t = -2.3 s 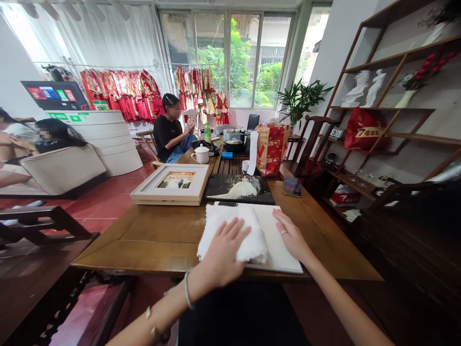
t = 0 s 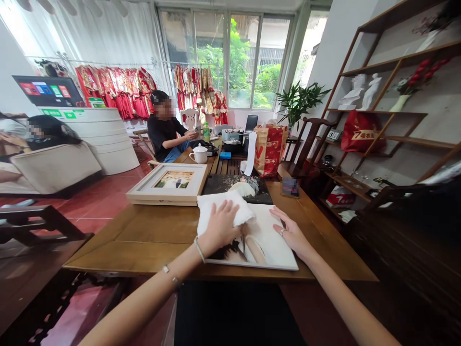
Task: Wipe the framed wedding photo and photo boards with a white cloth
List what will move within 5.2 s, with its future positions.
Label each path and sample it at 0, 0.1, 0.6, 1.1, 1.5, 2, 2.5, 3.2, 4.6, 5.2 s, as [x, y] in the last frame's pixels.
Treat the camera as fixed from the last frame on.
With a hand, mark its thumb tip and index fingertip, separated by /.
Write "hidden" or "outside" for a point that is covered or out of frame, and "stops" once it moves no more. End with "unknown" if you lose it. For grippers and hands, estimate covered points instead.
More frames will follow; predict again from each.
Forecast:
white cloth: [223, 212] [219, 211] [217, 243] [217, 211] [217, 249] [220, 205] [228, 249] [223, 224] [229, 244] [237, 237]
left hand: [239, 226]/[240, 208] [233, 225]/[235, 207] [219, 273]/[236, 236] [227, 225]/[232, 207] [218, 281]/[238, 242] [232, 214]/[234, 202] [233, 279]/[249, 246] [229, 243]/[242, 225] [238, 279]/[251, 240] [252, 272]/[258, 232]

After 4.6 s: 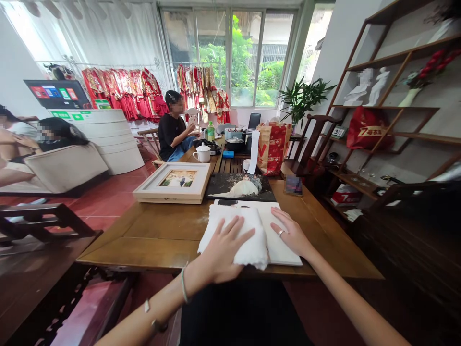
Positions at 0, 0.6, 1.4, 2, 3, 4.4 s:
white cloth: [234, 235] [242, 229] [255, 212] [265, 240] [254, 248] [233, 204]
left hand: [243, 267]/[255, 231] [256, 261]/[262, 225] [268, 233]/[270, 209] [286, 270]/[282, 234] [265, 282]/[276, 245] [241, 216]/[249, 202]

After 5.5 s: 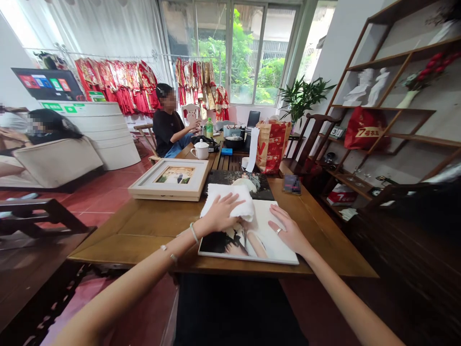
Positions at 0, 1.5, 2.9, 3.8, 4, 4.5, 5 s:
white cloth: [228, 204] [255, 231] [257, 253] [259, 255] [248, 227] [231, 208] [232, 222]
left hand: [237, 217]/[245, 202] [268, 263]/[277, 232] [266, 292]/[284, 253] [274, 300]/[285, 251] [262, 258]/[271, 227] [238, 226]/[249, 207] [240, 244]/[252, 220]

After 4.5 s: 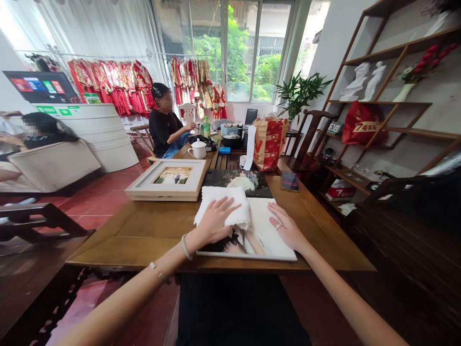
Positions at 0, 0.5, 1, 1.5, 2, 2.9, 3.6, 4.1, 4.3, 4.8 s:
white cloth: [223, 208] [224, 222] [218, 203] [214, 242] [221, 199] [241, 201] [255, 252] [240, 204] [241, 206] [244, 260]
left hand: [230, 225]/[241, 206] [232, 244]/[244, 220] [227, 216]/[233, 204] [221, 273]/[238, 240] [232, 212]/[237, 198] [251, 214]/[258, 200] [280, 290]/[275, 243] [249, 221]/[258, 205] [249, 224]/[258, 208] [253, 304]/[267, 255]

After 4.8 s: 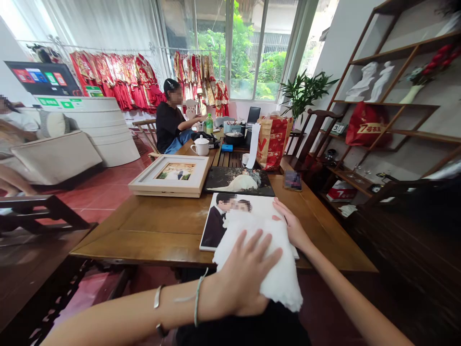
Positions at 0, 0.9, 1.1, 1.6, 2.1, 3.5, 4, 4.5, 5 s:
white cloth: [257, 256] [257, 241] [256, 228] [250, 200] [256, 246] [252, 206] [255, 237] [244, 204] [251, 239]
left hand: [268, 300]/[281, 252] [270, 276]/[279, 237] [268, 264]/[278, 233] [260, 216]/[267, 201] [270, 282]/[279, 242] [265, 223]/[267, 204] [268, 272]/[276, 234] [256, 221]/[263, 203] [264, 275]/[274, 235]

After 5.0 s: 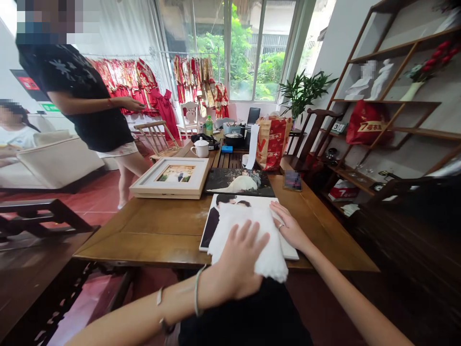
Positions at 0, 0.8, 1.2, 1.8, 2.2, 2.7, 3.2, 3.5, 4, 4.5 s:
white cloth: [248, 239] [237, 209] [229, 245] [222, 203] [224, 236] [221, 194] [219, 243] [221, 213] stops
left hand: [259, 274]/[270, 235] [245, 230]/[256, 208] [234, 281]/[254, 241] [229, 221]/[239, 201] [226, 269]/[248, 235] [230, 208]/[236, 192] [219, 276]/[244, 238] [227, 234]/[240, 211] [225, 240]/[239, 213] [228, 234]/[240, 211]

